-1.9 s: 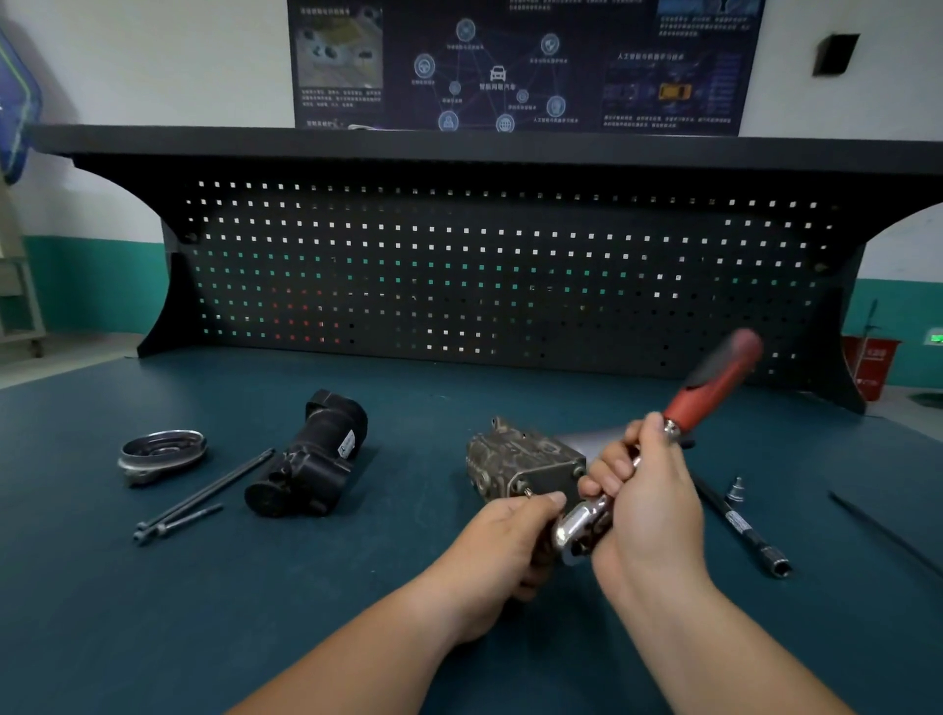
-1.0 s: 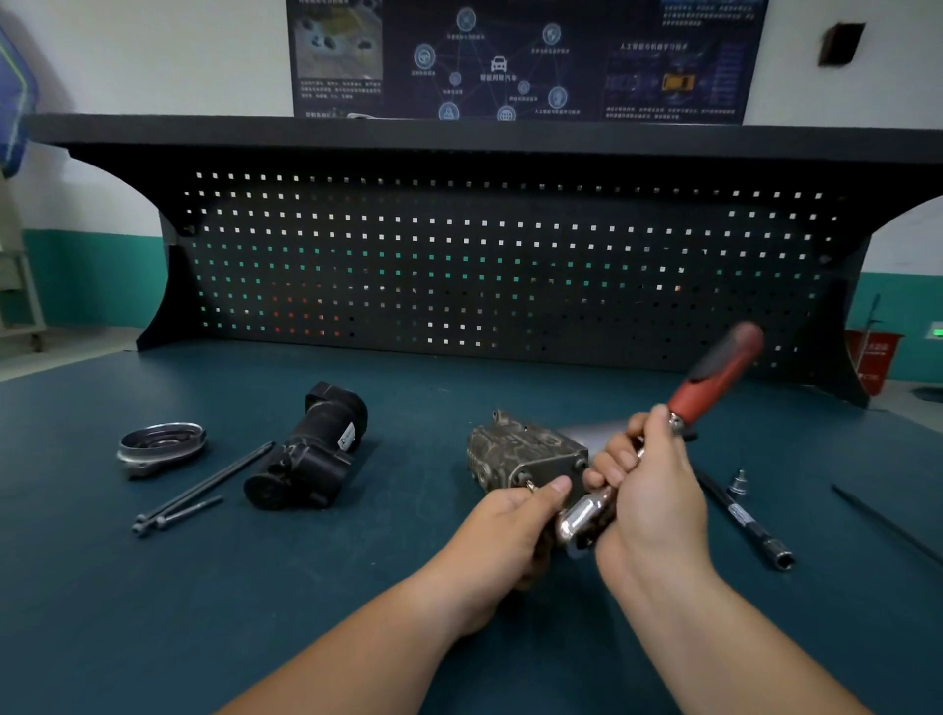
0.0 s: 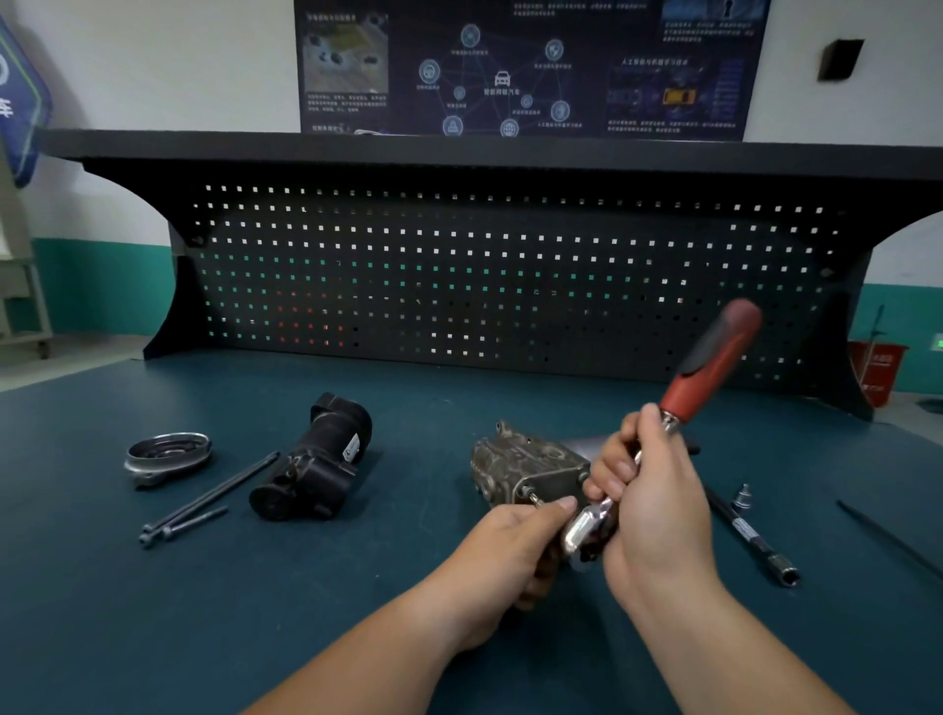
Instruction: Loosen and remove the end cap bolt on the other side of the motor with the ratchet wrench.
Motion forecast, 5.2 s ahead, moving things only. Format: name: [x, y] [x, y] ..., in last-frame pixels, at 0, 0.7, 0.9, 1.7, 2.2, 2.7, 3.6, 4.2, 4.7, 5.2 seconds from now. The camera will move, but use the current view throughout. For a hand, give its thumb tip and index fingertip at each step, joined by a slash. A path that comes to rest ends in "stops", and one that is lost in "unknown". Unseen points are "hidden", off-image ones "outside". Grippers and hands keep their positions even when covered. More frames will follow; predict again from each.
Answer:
red-handled ratchet wrench: [665, 423] [610, 415] [549, 444] [647, 414] [622, 413] [646, 414] [648, 414] [671, 447] [508, 469] [676, 438]
left hand: [574, 498]/[553, 550] [566, 504]/[547, 554] [577, 511]/[564, 549] [577, 499]/[544, 553] [567, 509]/[553, 550] [581, 495]/[542, 552] [581, 499]/[539, 547] [578, 504]/[557, 548] [576, 508]/[596, 523] [575, 500]/[557, 546]
right hand: [646, 402]/[627, 435] [575, 402]/[569, 454] [522, 455]/[527, 485] [627, 395]/[606, 438] [591, 404]/[583, 451] [629, 392]/[607, 442] [628, 390]/[612, 441] [662, 416]/[640, 444] [497, 477]/[496, 496] [662, 411]/[637, 445]

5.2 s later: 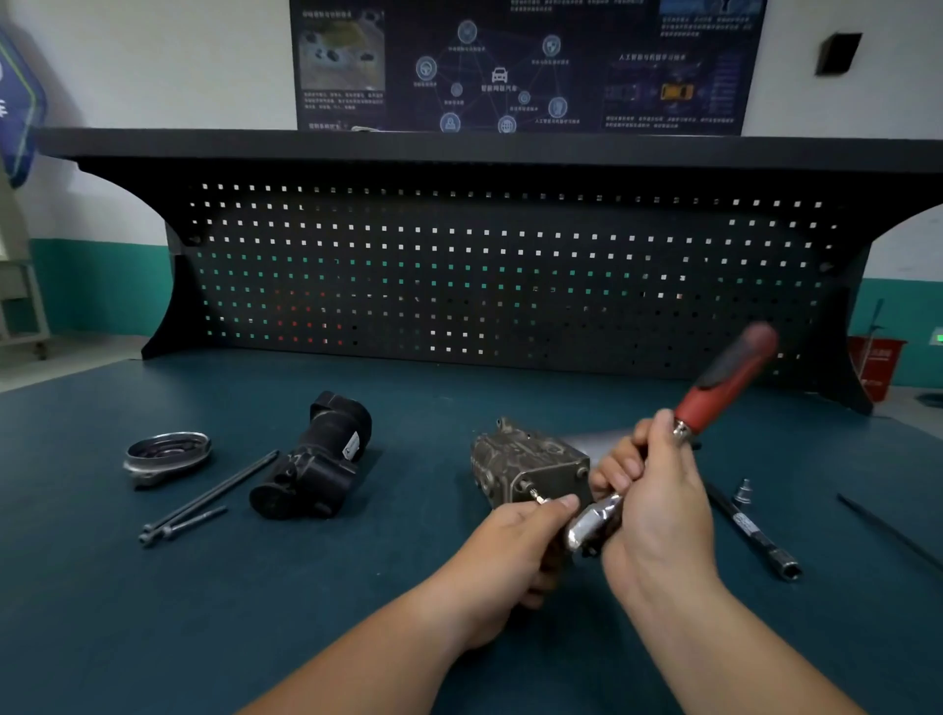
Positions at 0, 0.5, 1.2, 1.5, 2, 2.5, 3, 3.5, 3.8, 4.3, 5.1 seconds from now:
red-handled ratchet wrench: [678, 433] [587, 436] [670, 430] [654, 414] [607, 536] [614, 588] [603, 591] [603, 591] [603, 591] [603, 591] [621, 586]
short silver end cap bolt: [532, 492] [527, 491] [526, 485] [523, 481] [519, 478] [515, 476] [510, 474] [519, 477] [359, 473] [309, 490] [232, 516]
left hand: [576, 496]/[558, 543] [583, 509]/[571, 554] [537, 472]/[545, 528] [534, 472]/[567, 530] [524, 467]/[533, 512] [504, 454]/[517, 512] [508, 466]/[518, 523] [524, 472]/[539, 481] [346, 468]/[354, 473] [236, 502]/[234, 496] [508, 458]/[518, 402]
right hand: [663, 406]/[638, 440] [554, 420]/[547, 463] [656, 399]/[637, 427] [685, 361]/[641, 454] [575, 575]/[587, 570] [584, 584]/[558, 539] [508, 487]/[508, 482] [517, 499]/[525, 490] [501, 522]/[503, 508] [510, 535]/[509, 529] [611, 603]/[597, 587]

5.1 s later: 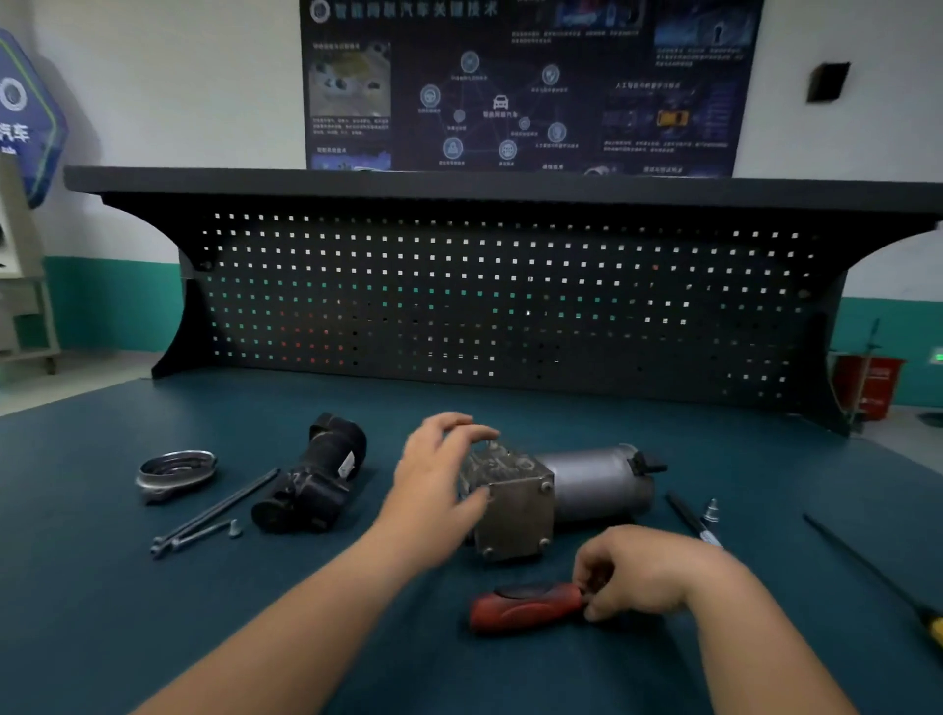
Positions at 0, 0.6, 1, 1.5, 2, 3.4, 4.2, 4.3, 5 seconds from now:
red-handled ratchet wrench: [582, 596] [659, 423] [638, 419] [624, 436] [631, 445] [614, 433] [554, 443] [574, 435] [612, 439]
grey motor with metal gearbox: [553, 489] [558, 491] [530, 506] [529, 502] [535, 500] [529, 500] [519, 490] [523, 493] [514, 487]
short silver end cap bolt: [545, 485] [545, 485] [545, 485] [545, 485] [519, 512] [515, 512] [505, 521] [506, 521] [503, 509]
left hand: [486, 478]/[496, 427] [539, 491]/[533, 459] [523, 509]/[514, 473] [528, 513]/[526, 478] [525, 512]/[527, 476] [520, 513]/[527, 477] [523, 522]/[526, 490] [521, 524]/[527, 486] [528, 492]/[503, 542]
right hand: [579, 613]/[567, 598] [658, 402]/[625, 411] [644, 401]/[612, 410] [636, 413]/[608, 430] [644, 419]/[609, 449] [608, 410]/[592, 450] [543, 424]/[542, 461] [562, 420]/[559, 458] [608, 417]/[590, 449]

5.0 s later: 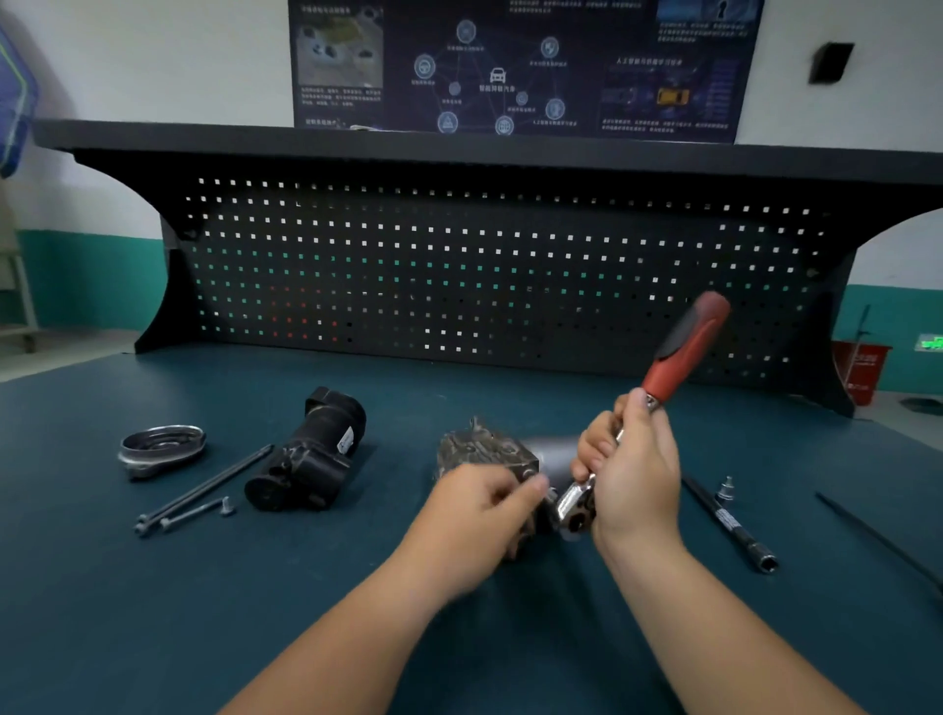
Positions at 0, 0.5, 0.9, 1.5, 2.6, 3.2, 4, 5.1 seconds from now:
red-handled ratchet wrench: [645, 408] [591, 380] [656, 427] [597, 392] [645, 418] [633, 403] [623, 404] [596, 389]
left hand: [547, 467]/[521, 519] [552, 474]/[542, 514] [554, 480]/[545, 525] [550, 487]/[532, 530] [553, 476]/[543, 518] [548, 484]/[535, 522] [545, 486]/[526, 506] [535, 483]/[522, 506]
right hand: [634, 388]/[615, 421] [569, 372]/[566, 407] [646, 404]/[626, 427] [576, 388]/[548, 407] [608, 408]/[611, 379] [591, 405]/[588, 381] [562, 417]/[573, 379] [540, 415]/[539, 382]

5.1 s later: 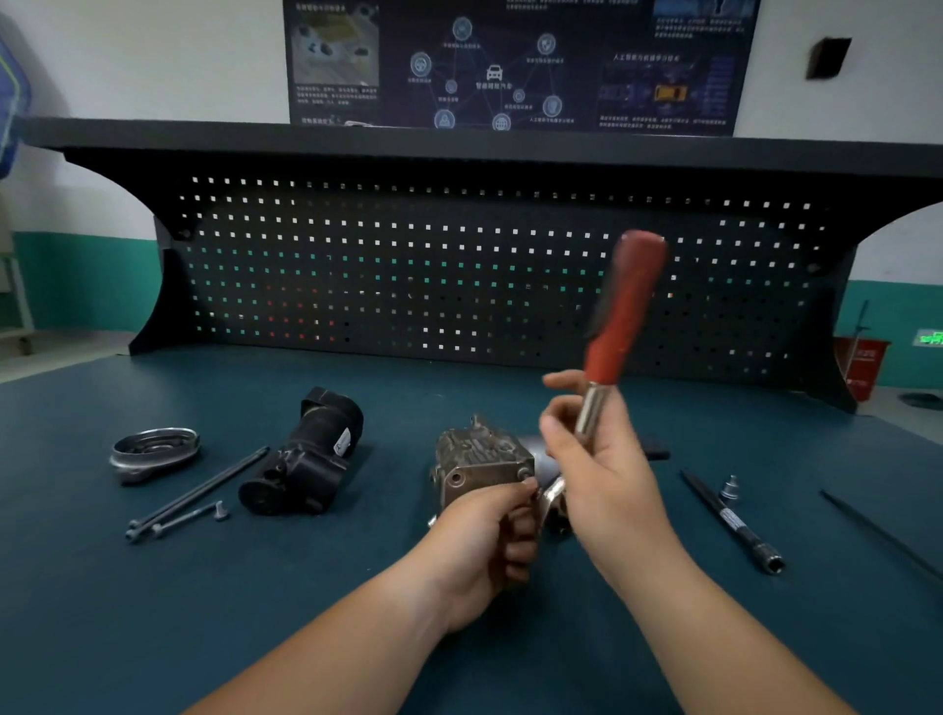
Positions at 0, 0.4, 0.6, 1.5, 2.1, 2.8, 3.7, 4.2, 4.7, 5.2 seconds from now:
red-handled ratchet wrench: [598, 388] [554, 392] [541, 403] [535, 411] [548, 394] [601, 396] [651, 432] [618, 403] [655, 427] [661, 432]
left hand: [536, 485]/[523, 509] [548, 493]/[544, 532] [543, 502]/[540, 519] [539, 508]/[541, 534] [540, 495]/[525, 528] [547, 481]/[527, 522] [538, 473]/[508, 501] [544, 483]/[537, 526] [547, 483]/[520, 524] [547, 477]/[514, 515]
right hand: [540, 415]/[539, 381] [511, 435]/[497, 377] [506, 437]/[490, 386] [506, 439]/[479, 392] [510, 427]/[497, 399] [563, 303]/[586, 245] [725, 334]/[703, 359] [642, 248]/[634, 298] [725, 298]/[699, 340] [739, 321]/[713, 355]

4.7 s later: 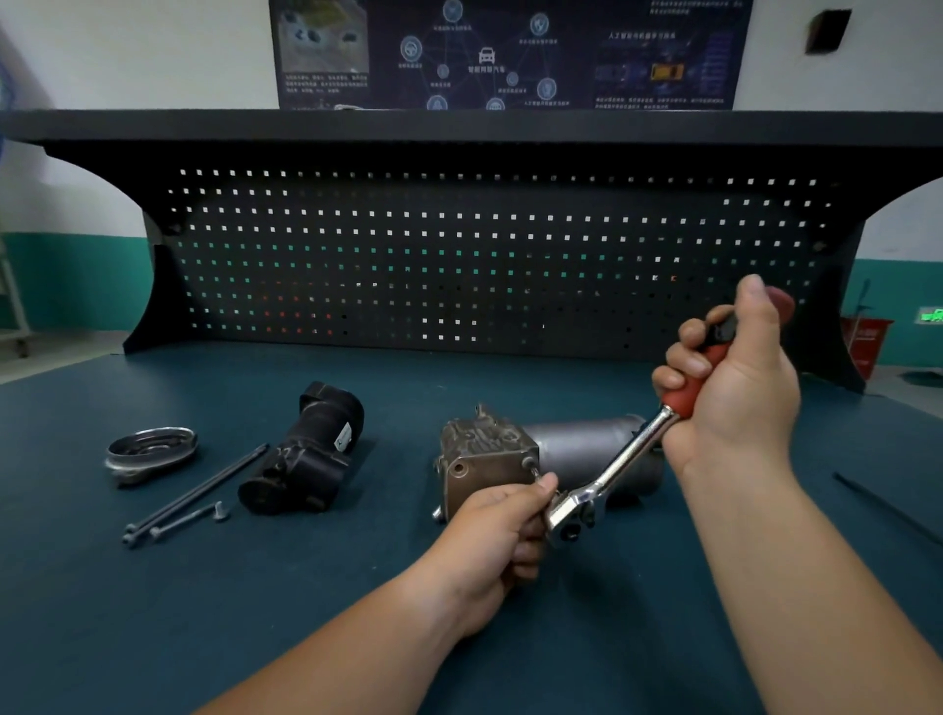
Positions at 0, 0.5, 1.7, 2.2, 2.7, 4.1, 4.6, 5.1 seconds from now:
red-handled ratchet wrench: [670, 414] [676, 419] [667, 413] [384, 361] [675, 431] [675, 441] [520, 380] [552, 374]
short silver end cap bolt: [530, 464] [530, 464] [529, 463] [528, 463] [528, 462] [526, 462] [524, 450] [515, 442]
left hand: [557, 475]/[531, 518] [557, 469]/[524, 509] [554, 463]/[528, 496] [540, 500]/[539, 504] [546, 464]/[520, 498] [541, 466]/[517, 496] [538, 478]/[519, 510] [534, 468]/[515, 502]
right hand: [743, 276]/[717, 321] [758, 300]/[730, 337] [741, 302]/[714, 329] [304, 343]/[343, 363] [770, 321]/[741, 348] [766, 346]/[740, 368] [429, 247]/[450, 252] [523, 227]/[527, 241]

